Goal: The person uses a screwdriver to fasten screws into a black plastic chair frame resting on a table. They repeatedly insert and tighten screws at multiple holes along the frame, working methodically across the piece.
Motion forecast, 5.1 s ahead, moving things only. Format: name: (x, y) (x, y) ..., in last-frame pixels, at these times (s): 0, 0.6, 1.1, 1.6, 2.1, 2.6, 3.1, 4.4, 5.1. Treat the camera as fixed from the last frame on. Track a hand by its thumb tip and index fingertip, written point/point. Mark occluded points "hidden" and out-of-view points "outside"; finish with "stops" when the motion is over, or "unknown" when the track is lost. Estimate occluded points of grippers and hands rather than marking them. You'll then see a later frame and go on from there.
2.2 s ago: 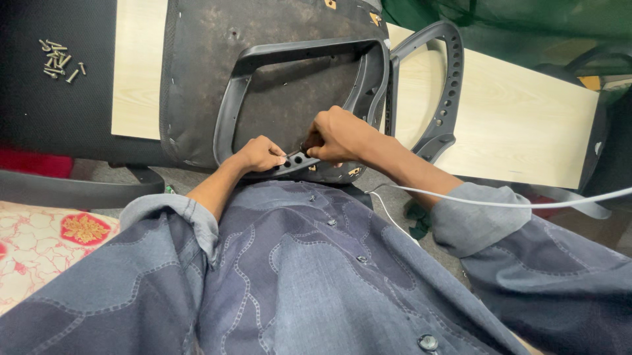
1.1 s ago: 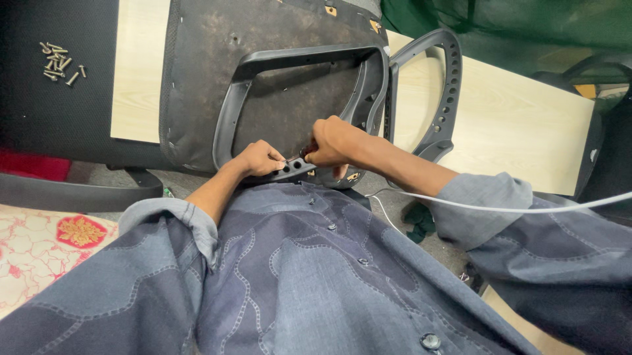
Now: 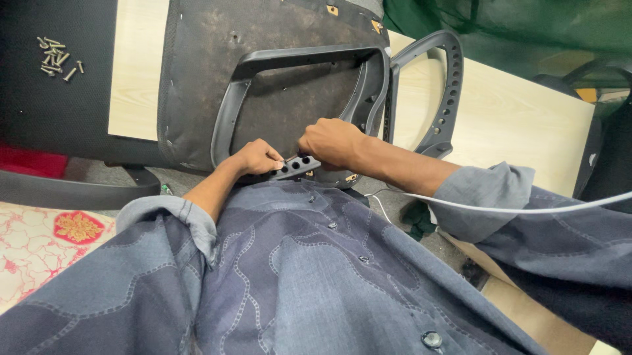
right hand: (327, 159)/(317, 152) (311, 163)/(319, 161) (308, 164)/(325, 166) (325, 156)/(315, 150) (312, 161)/(325, 168) (320, 160)/(311, 153) (312, 162)/(313, 157) (311, 159)/(314, 154) (325, 165)/(315, 154)

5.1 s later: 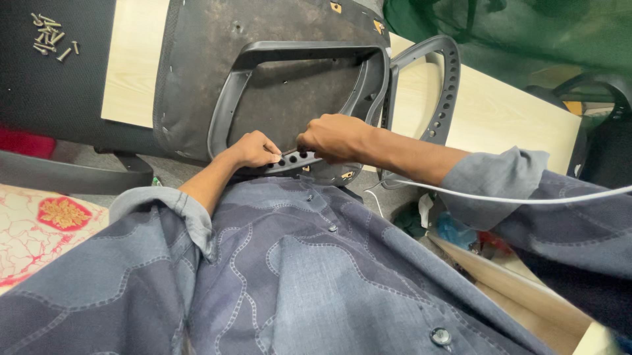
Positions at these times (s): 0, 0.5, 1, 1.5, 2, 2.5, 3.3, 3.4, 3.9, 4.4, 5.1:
red and black screwdriver: (299, 149) (301, 150) (308, 144) (315, 120) (321, 127) (323, 122) (332, 117) (335, 117) stops
black plastic armrest frame: (309, 50) (310, 51) (306, 48) (306, 38) (273, 12) stops
left hand: (277, 160)/(278, 153) (276, 160)/(278, 153) (275, 161)/(275, 154) (264, 158)/(264, 153) (251, 70)/(245, 54) (243, 60)/(243, 58) (224, 58)/(222, 58) (223, 58)/(221, 57) (224, 65)/(221, 60) (230, 95)/(230, 90) (231, 91)/(232, 95)
right hand: (320, 158)/(310, 148) (304, 155)/(314, 151) (308, 150)/(315, 153) (317, 132)/(316, 121) (322, 139)/(324, 130) (324, 134)/(327, 127) (335, 128)/(336, 122) (338, 129)/(337, 122) (340, 134)/(337, 125) stops

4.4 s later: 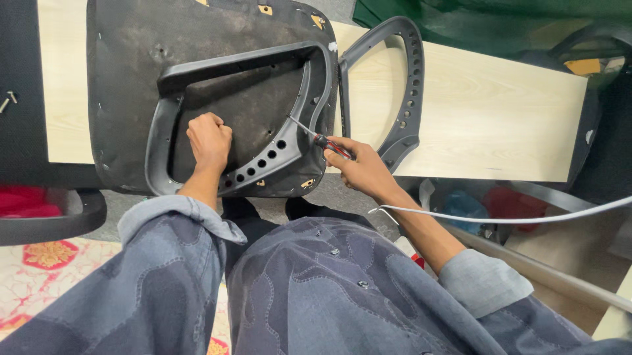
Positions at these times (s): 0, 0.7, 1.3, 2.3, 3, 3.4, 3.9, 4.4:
red and black screwdriver: (321, 140) (324, 140) (322, 135) (296, 145) (312, 152) (314, 146) (313, 141) (310, 142)
small dark screw: hidden hidden hidden (238, 118) (255, 132) (258, 128) (257, 115) (257, 111)
left hand: (220, 126)/(220, 121) (221, 121)/(223, 124) (240, 112)/(237, 112) (232, 112)/(237, 108) (250, 129)/(256, 126) (253, 124)/(259, 118) (250, 111)/(259, 110) (250, 109)/(258, 106)
right hand: (328, 154)/(325, 140) (329, 154)/(328, 141) (327, 149)/(326, 136) (301, 155)/(302, 141) (319, 170)/(318, 143) (325, 167)/(324, 142) (320, 163)/(322, 138) (316, 164)/(318, 137)

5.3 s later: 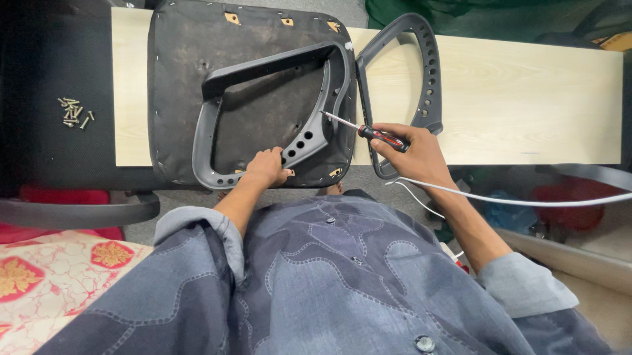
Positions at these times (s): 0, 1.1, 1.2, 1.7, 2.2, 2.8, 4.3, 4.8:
red and black screwdriver: (366, 131) (368, 146) (367, 147) (359, 152) (357, 155) (354, 153) (338, 147) (336, 148)
black plastic armrest frame: (270, 65) (296, 103) (295, 99) (300, 100) (300, 100) (297, 101) (288, 104) (288, 103)
small dark screw: (322, 111) (330, 141) (329, 143) (327, 152) (326, 155) (326, 154) hidden hidden
left hand: (292, 173)/(280, 149) (235, 193)/(243, 177) (234, 187)/(242, 172) (250, 193)/(257, 168) (288, 202)/(286, 166) (291, 201)/(287, 166) (305, 197)/(298, 169) (307, 197)/(300, 168)
right hand: (373, 143)/(375, 127) (375, 157)/(374, 142) (375, 156)/(373, 141) (364, 158)/(362, 147) (363, 160)/(361, 149) (359, 157)/(358, 147) (347, 160)/(337, 140) (334, 145)/(345, 157)

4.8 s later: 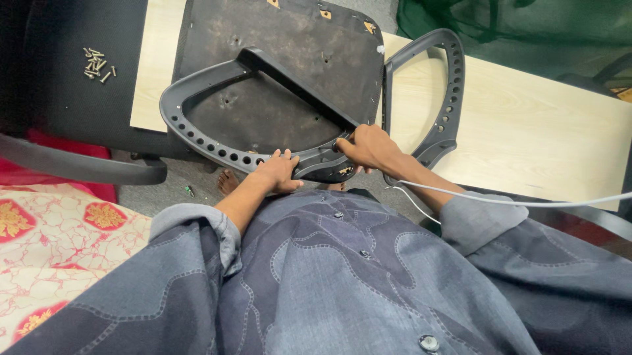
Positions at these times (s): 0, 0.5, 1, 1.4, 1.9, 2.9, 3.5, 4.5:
red and black screwdriver: (341, 144) (340, 148) (335, 148) (332, 156) (330, 159) (325, 156) stops
left hand: (300, 187)/(297, 157) (307, 183)/(297, 160) (307, 158)/(302, 144) (301, 163)/(308, 153) (303, 167)/(308, 157) (305, 163)/(306, 158) stops
right hand: (339, 141)/(347, 155) (352, 160)/(343, 149) (336, 148)/(345, 151) (350, 165)/(335, 153) (333, 159)/(340, 163) (326, 156)/(341, 168) (332, 183)/(332, 162) (329, 155)/(332, 158)

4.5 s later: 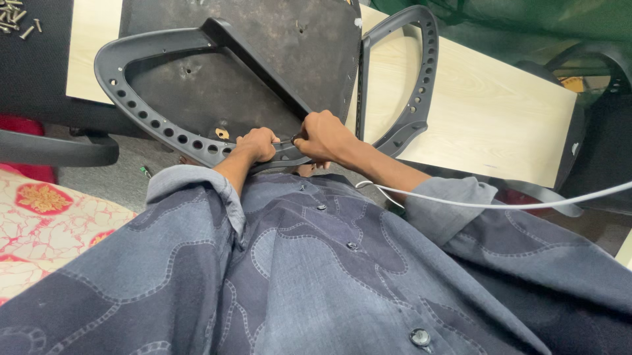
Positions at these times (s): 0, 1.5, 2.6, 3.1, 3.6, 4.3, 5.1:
right hand: (302, 139)/(305, 143) (306, 147)/(301, 144) (300, 144)/(315, 157) (311, 158)/(307, 145) (302, 154)/(309, 148) (310, 155)/(311, 147) (298, 146)/(314, 158)

